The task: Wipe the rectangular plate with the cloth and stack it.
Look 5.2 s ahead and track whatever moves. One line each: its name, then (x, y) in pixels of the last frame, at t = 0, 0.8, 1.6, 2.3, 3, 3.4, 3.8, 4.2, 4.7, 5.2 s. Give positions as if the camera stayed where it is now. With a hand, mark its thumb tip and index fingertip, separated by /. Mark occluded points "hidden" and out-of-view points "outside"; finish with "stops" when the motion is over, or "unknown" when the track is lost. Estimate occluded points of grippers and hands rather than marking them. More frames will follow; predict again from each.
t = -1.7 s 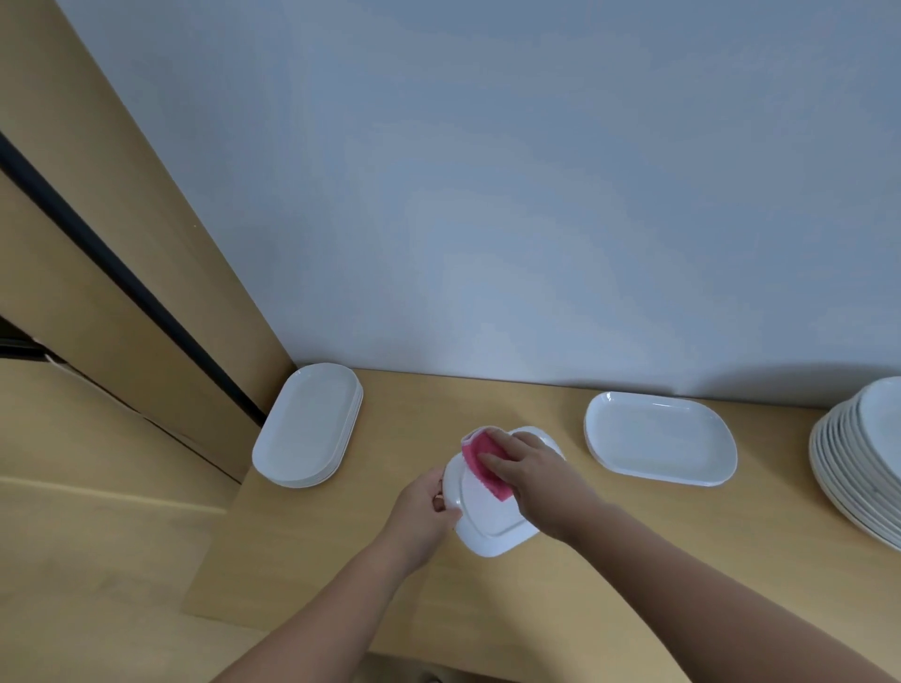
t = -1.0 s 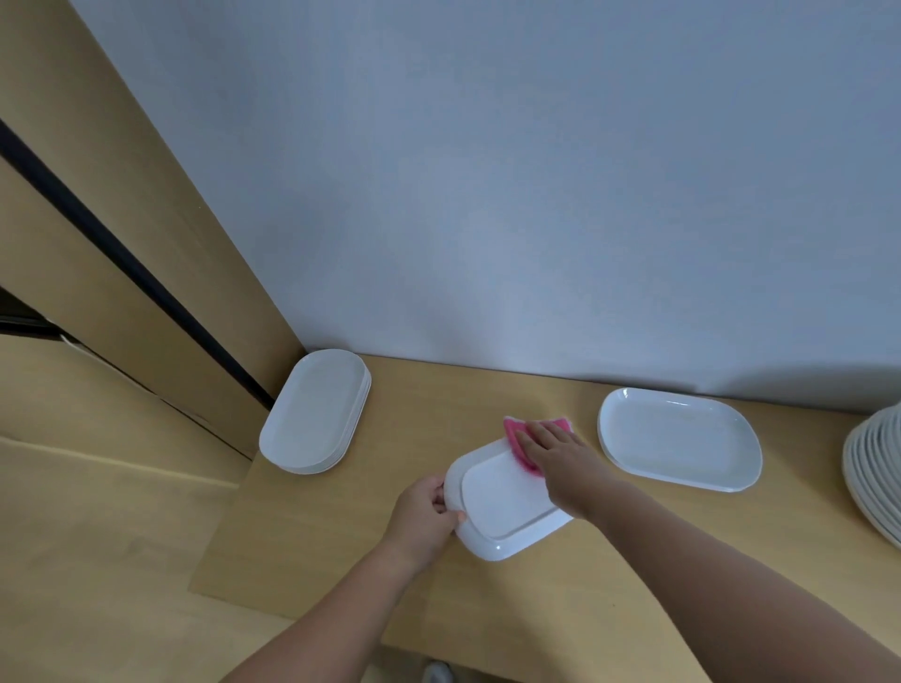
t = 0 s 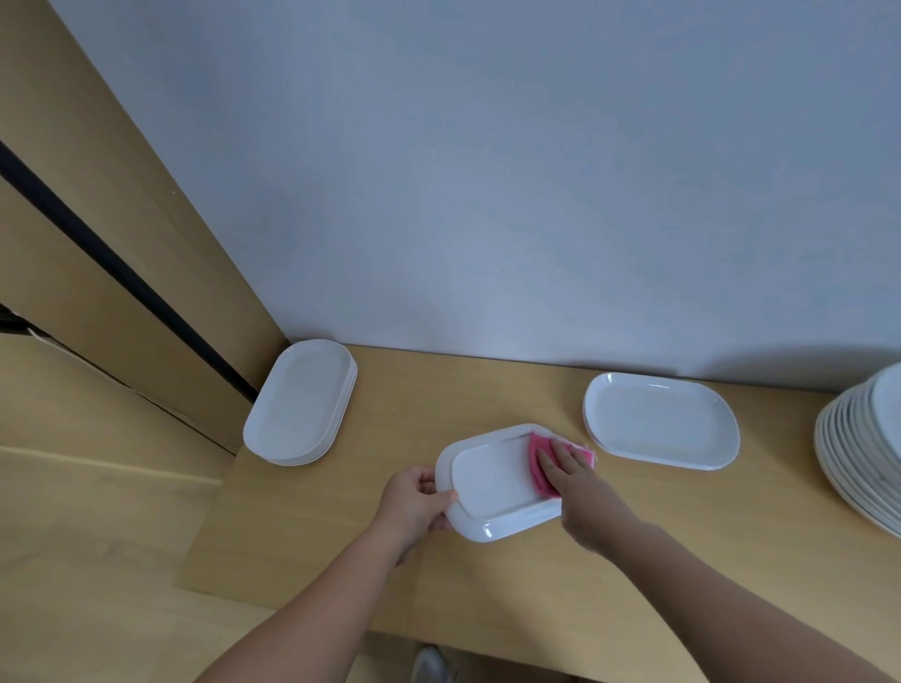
pink cloth: (555, 463) (542, 487) (538, 417) (436, 413) (408, 428) (407, 433) (440, 434) (583, 447) (749, 454) (757, 447)
white rectangular plate: (507, 482) (513, 472) (461, 419) (318, 379) (301, 400) (305, 400) (297, 397) stops
left hand: (456, 496)/(449, 483) (473, 489)/(466, 475) (427, 447)/(421, 427) (274, 434)/(282, 435) (258, 462)/(286, 451) (258, 466)/(287, 456) (309, 449)/(325, 451) (465, 437)/(475, 430) (585, 411)/(572, 430) (585, 411)/(576, 427)
right hand: (569, 493)/(543, 439) (551, 511)/(525, 475) (565, 431)/(528, 412) (462, 425)/(428, 402) (433, 443)/(400, 423) (427, 446)/(401, 425) (460, 447)/(433, 429) (594, 456)/(567, 449) (772, 465)/(740, 468) (779, 462)/(753, 458)

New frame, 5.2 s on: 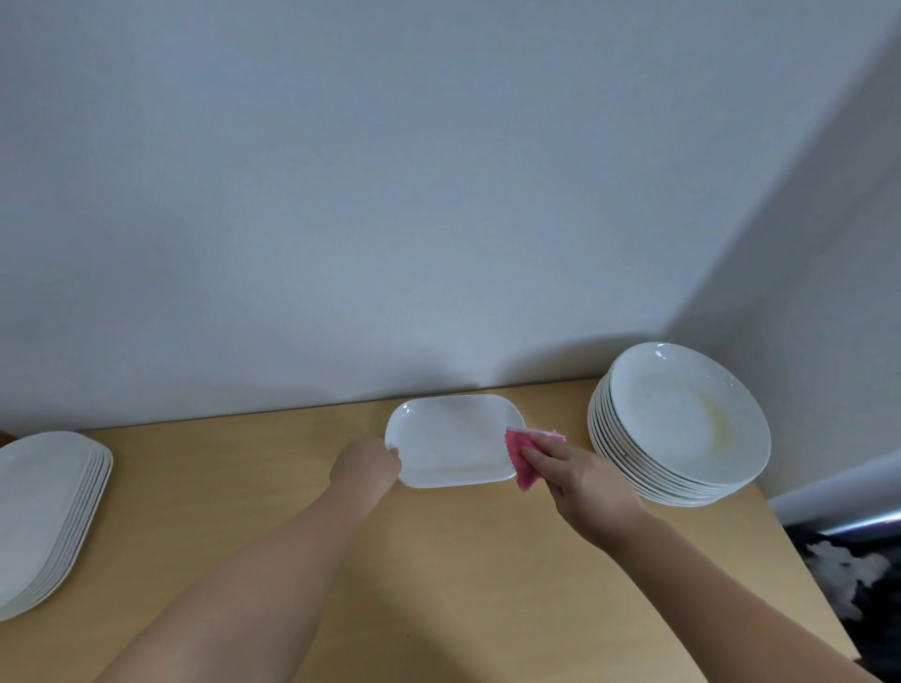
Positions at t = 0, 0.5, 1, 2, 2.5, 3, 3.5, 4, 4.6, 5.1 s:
pink cloth: (524, 455) (528, 466) (525, 452) (291, 522) (300, 520) (247, 543) (254, 593) (289, 587) (361, 527) (348, 501)
white rectangular plate: (456, 439) (454, 439) (451, 436) (269, 549) (288, 545) (294, 543) (300, 560) stops
left hand: (386, 447)/(382, 466) (381, 454)/(382, 469) (383, 453)/(391, 434) (181, 588)/(192, 563) (207, 595)/(226, 551) (210, 566)/(235, 540) (199, 595)/(233, 582) (212, 595)/(223, 587) (209, 592)/(222, 583) (197, 595)/(216, 572)
right hand: (542, 466)/(522, 466) (551, 481)/(524, 475) (552, 471)/(525, 469) (324, 532)/(288, 521) (295, 554)/(284, 498) (237, 585)/(221, 533) (255, 632)/(226, 606) (287, 628)/(260, 604) (381, 552)/(340, 535) (367, 516)/(330, 496)

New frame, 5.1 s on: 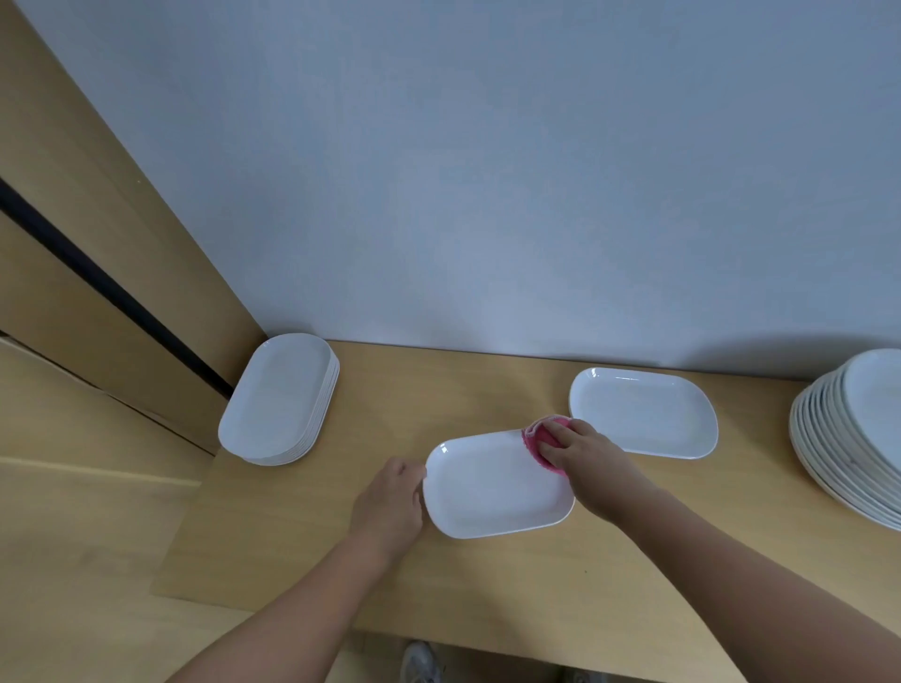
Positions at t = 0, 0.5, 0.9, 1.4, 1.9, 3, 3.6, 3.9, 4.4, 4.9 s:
pink cloth: (545, 441) (548, 452) (557, 427) (498, 441) (453, 440) (529, 456) (499, 479) (535, 453) (530, 418) (463, 388)
white rectangular plate: (498, 483) (501, 482) (489, 456) (466, 456) (483, 474) (476, 468) (485, 462) (483, 463) (473, 424) (328, 366)
left hand: (415, 486)/(425, 473) (407, 565)/(426, 549) (435, 506)/(427, 517) (415, 480)/(438, 448) (435, 497)/(435, 466) (434, 493)/(427, 469) (443, 490)/(431, 466) (444, 488)/(433, 460) (431, 456)/(431, 431) (287, 415)/(296, 395)
right hand: (563, 458)/(526, 433) (574, 474)/(530, 445) (602, 466)/(555, 431) (541, 475)/(499, 445) (465, 482)/(430, 431) (531, 486)/(518, 443) (515, 503)/(483, 476) (553, 470)/(529, 464) (551, 443)/(532, 438) (489, 403)/(468, 405)

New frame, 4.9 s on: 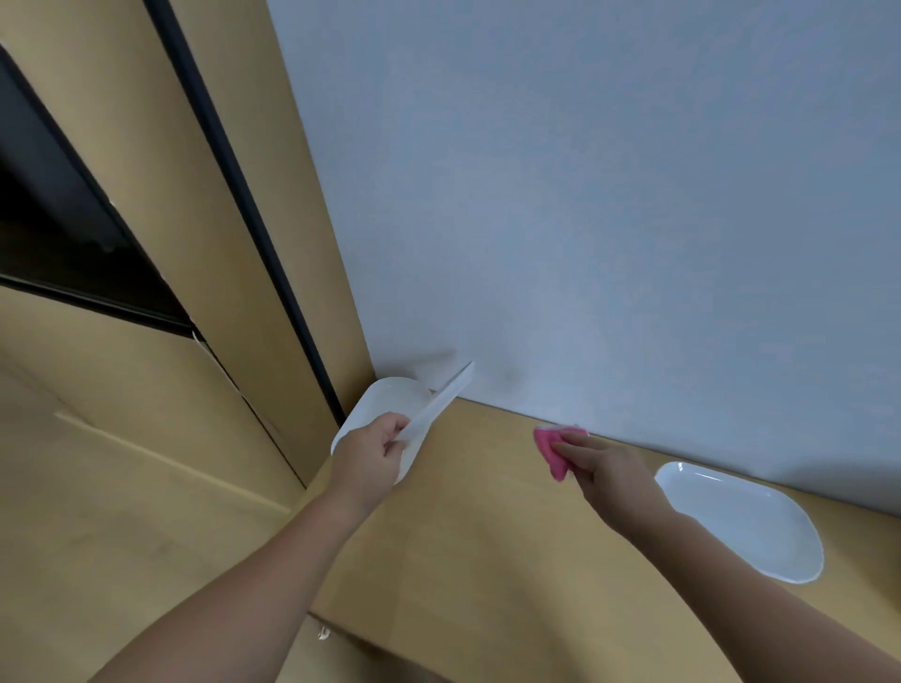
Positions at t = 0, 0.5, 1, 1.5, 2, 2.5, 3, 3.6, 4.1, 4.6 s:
pink cloth: (553, 449) (499, 446) (489, 454) (540, 473) (775, 555) (831, 566) (830, 557) (660, 544) (576, 555) (558, 537)
white rectangular plate: (431, 410) (397, 426) (383, 430) (376, 426) stops
white rectangular plate: (741, 520) (741, 520) (741, 520) (741, 520) (741, 520) (741, 520) (731, 516) (607, 539) (574, 559) (574, 559)
left hand: (402, 441)/(412, 426) (354, 453)/(370, 442) (362, 476)/(382, 478) (408, 474)/(423, 467) (607, 495)/(607, 495) (654, 509)/(662, 521) (654, 501)/(669, 493) (534, 540)/(549, 529) (500, 558)/(510, 565) (499, 554)/(515, 550)
right hand: (576, 468)/(557, 465) (520, 464)/(494, 448) (511, 475)/(486, 466) (561, 496)/(536, 488) (795, 579)/(786, 597) (862, 603)/(846, 605) (868, 603)/(839, 584) (697, 579)/(656, 554) (568, 585)/(556, 530) (530, 561)/(539, 521)

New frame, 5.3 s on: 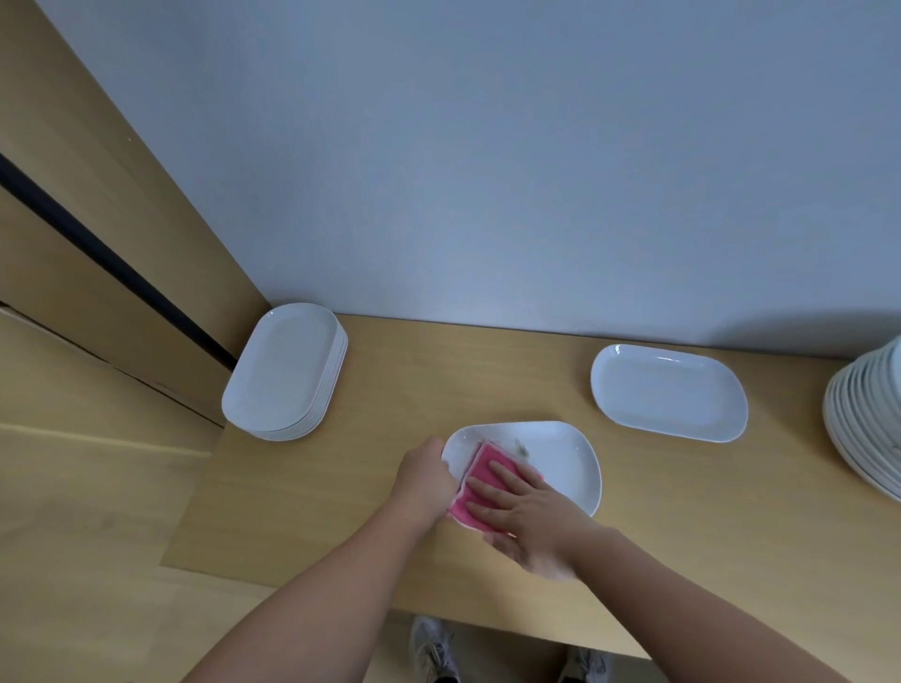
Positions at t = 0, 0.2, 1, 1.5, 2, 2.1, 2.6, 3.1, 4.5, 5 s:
pink cloth: (484, 486) (516, 485) (559, 447) (574, 432) (572, 439) (573, 439) (582, 402) (517, 401) (513, 471) (554, 438)
white rectangular plate: (522, 475) (521, 475) (513, 465) (515, 462) (515, 461) (514, 462) (510, 423) (506, 446) (523, 455) (508, 454)
left hand: (438, 466)/(446, 463) (437, 467)/(447, 460) (435, 463)/(447, 458) (439, 455)/(444, 453) (446, 486)/(472, 481) (452, 485)/(473, 479) (457, 476)/(468, 478) (459, 466)/(475, 442) (470, 454)/(478, 449) (460, 465)/(466, 456)
right hand: (482, 530)/(459, 494) (515, 525)/(489, 497) (567, 474)/(539, 461) (593, 447)/(570, 447) (591, 454)/(567, 452) (591, 453)/(567, 451) (617, 435)/(591, 424) (537, 433)/(508, 410) (528, 540)/(498, 495) (564, 465)/(533, 429)

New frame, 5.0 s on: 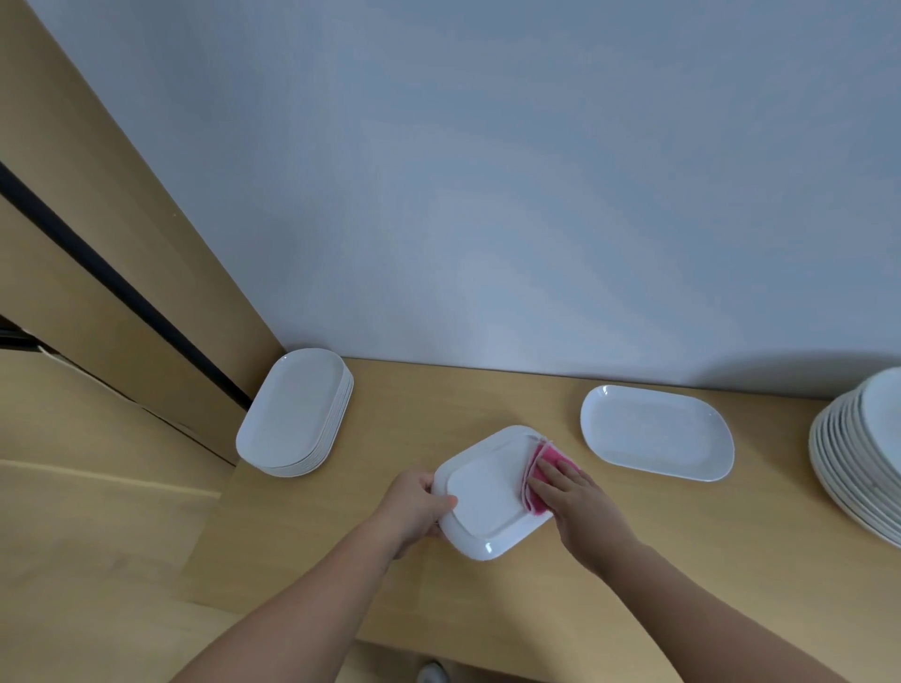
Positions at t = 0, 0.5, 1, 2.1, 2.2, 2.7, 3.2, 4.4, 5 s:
pink cloth: (545, 476) (504, 435) (525, 449) (427, 382) (413, 383) (355, 408) (360, 433) (711, 468) (756, 454)
white rectangular plate: (500, 491) (498, 503) (499, 506) (361, 356) (350, 359) (346, 400) (332, 397) (278, 401) (278, 401)
left hand: (453, 501)/(459, 493) (443, 500)/(448, 490) (439, 502)/(445, 498) (295, 419)/(307, 411) (281, 422)/(293, 409) (251, 461)/(282, 427) (272, 474)/(295, 461) (574, 429)/(573, 434) (585, 417)/(583, 420)
right hand: (555, 502)/(525, 468) (514, 452)/(484, 437) (529, 455)/(508, 443) (447, 383)/(429, 401) (438, 385)/(416, 399) (382, 408)/(352, 426) (383, 433)/(352, 445) (739, 466)/(730, 491) (775, 460)/(759, 464)

